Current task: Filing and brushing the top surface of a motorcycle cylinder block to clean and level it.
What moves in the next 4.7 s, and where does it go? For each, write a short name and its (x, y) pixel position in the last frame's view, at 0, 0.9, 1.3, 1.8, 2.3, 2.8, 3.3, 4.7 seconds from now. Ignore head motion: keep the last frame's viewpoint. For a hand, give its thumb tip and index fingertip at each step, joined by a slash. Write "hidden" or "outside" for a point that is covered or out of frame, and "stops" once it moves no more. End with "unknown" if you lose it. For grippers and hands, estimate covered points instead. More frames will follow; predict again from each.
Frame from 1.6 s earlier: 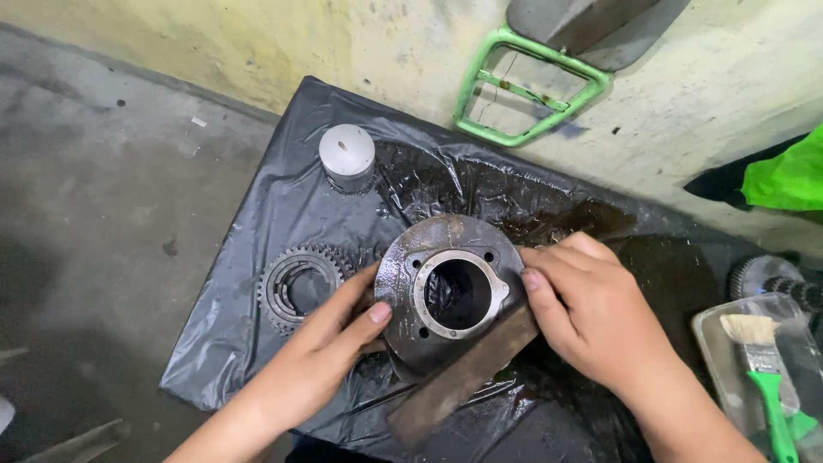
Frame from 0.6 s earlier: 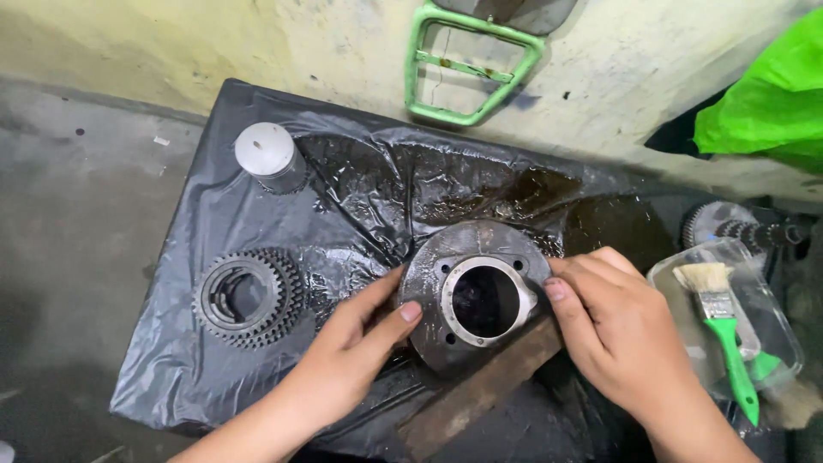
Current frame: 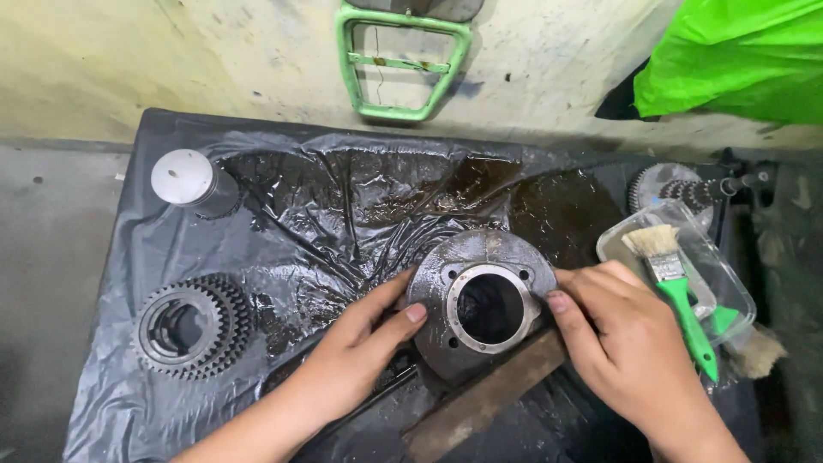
rusty flat metal file: (494, 388) (558, 312) (525, 332) (549, 304) (554, 299) (549, 295) (542, 325) (535, 325)
left hand: (417, 309)/(416, 269) (393, 302)/(393, 240) (402, 296)/(404, 226) (409, 335)/(416, 252) (416, 350)/(423, 259) (412, 347)/(421, 268) (407, 356)/(420, 275) (412, 355)/(414, 305)
right hand: (554, 297)/(546, 287) (591, 287)/(628, 275) (566, 292)/(604, 295) (621, 261)/(628, 282) (611, 278)/(626, 270) (584, 276)/(633, 261) (576, 293)/(609, 287) (682, 324)/(680, 324)

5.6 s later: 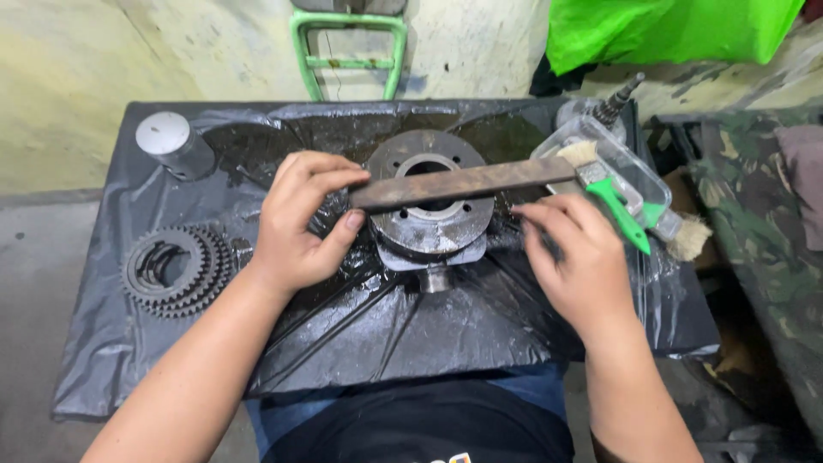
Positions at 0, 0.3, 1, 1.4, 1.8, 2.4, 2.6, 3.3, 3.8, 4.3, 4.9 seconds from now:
clear plastic tub: (601, 177) (601, 177) (601, 177) (601, 177) (601, 177) (601, 177) (601, 177) (601, 177) (601, 177) (596, 179) (555, 186)
right hand: (526, 222)/(519, 215) (487, 243)/(493, 232) (500, 235)/(504, 232) (486, 236)/(491, 236) (489, 234)/(494, 232) (489, 234)/(496, 232) (487, 233)/(494, 235) (529, 226)/(531, 222) (628, 229)/(649, 210) (658, 189)/(665, 169) (608, 193)/(612, 189)

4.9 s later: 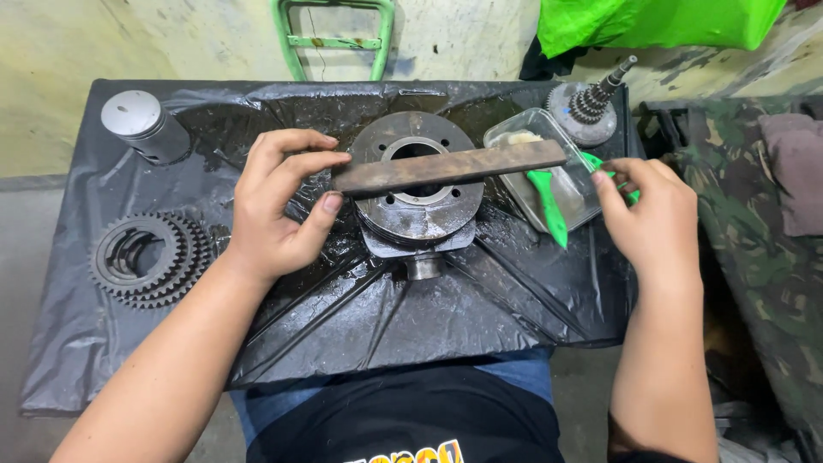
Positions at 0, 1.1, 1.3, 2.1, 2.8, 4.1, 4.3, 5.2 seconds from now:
green-handled paintbrush: (543, 186) (574, 144) (551, 134) (577, 146) (589, 157) (578, 145) (550, 142) (586, 154)
right hand: (600, 178)/(604, 174) (607, 137)/(605, 134) (573, 120)/(569, 119) (602, 125)/(586, 133) (625, 126)/(614, 139) (618, 123)/(602, 130) (580, 131)/(568, 133) (628, 123)/(615, 137)

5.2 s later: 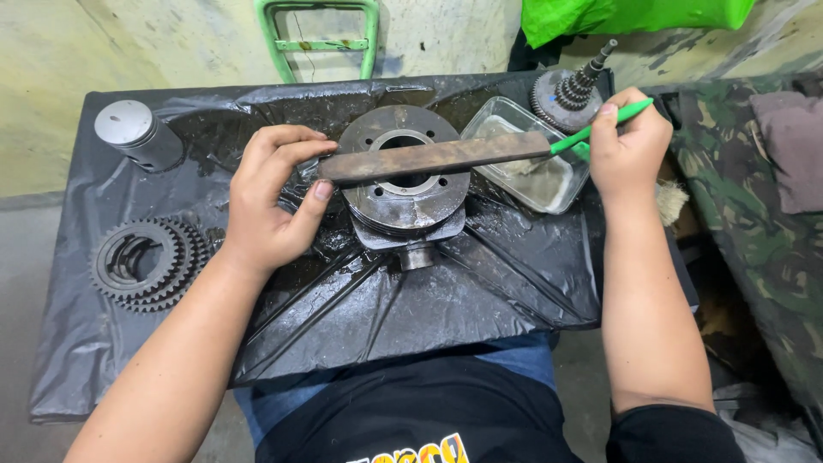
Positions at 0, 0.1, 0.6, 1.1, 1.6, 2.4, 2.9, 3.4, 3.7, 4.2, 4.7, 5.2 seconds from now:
green-handled paintbrush: (574, 139) (564, 135) (570, 134) (566, 137) (564, 138) (535, 128) (541, 130) (545, 131) (573, 136) stops
right hand: (612, 106)/(600, 120) (598, 109)/(589, 119) (608, 105)/(596, 119) (600, 107)/(596, 123) (600, 108)/(583, 124) (571, 111)/(559, 115) (574, 109)/(568, 123) (577, 113)/(571, 123) (600, 108)/(596, 127) (601, 104)/(594, 120) (611, 105)/(606, 123) (605, 102)/(598, 122)

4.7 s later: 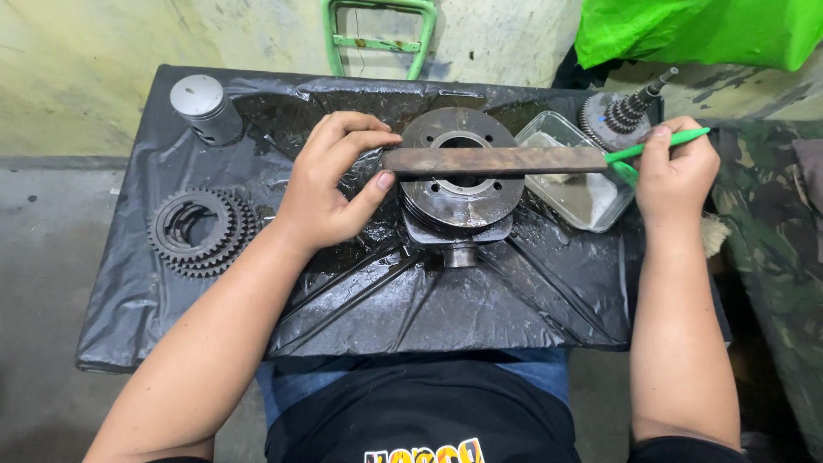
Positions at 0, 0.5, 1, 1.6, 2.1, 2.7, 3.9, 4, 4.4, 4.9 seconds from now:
green-handled paintbrush: (625, 153) (621, 155) (619, 155) (621, 158) (615, 160) (608, 159) (611, 151) (588, 146) (605, 150) (599, 151)
right hand: (663, 129)/(654, 146) (657, 126)/(647, 145) (651, 128)/(639, 146) (658, 128)/(647, 148) (649, 129)/(638, 148) (644, 132)/(628, 146) (653, 128)/(635, 141) (630, 132)/(616, 136) (646, 129)/(633, 141) (633, 134)/(627, 144)

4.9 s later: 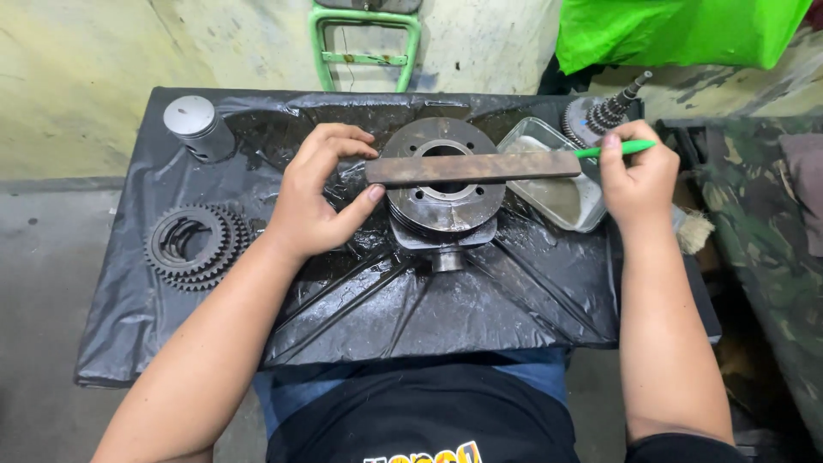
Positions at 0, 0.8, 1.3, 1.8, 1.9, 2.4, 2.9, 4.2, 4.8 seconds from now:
rusty flat metal file: (473, 167) (473, 167) (479, 162) (476, 163) (477, 162) (477, 150) (457, 131) (427, 94) (405, 59)
green-handled paintbrush: (581, 154) (606, 159) (624, 148) (611, 148) (612, 147) (610, 158) (605, 155) (618, 149) (613, 119)
left hand: (379, 185)/(371, 156) (381, 186)/(376, 155) (384, 181)/(378, 157) (380, 174)/(375, 155) (380, 173)/(375, 153) (373, 161)/(370, 159) (359, 150)/(362, 154) (308, 120)/(328, 110) (304, 121)/(318, 114)
right hand: (612, 137)/(607, 146) (643, 129)/(637, 150) (686, 117)/(666, 129) (670, 115)/(647, 135) (678, 113)/(645, 135) (663, 118)/(642, 140) (653, 117)/(642, 146) (672, 103)/(652, 135) (693, 87)/(655, 108)

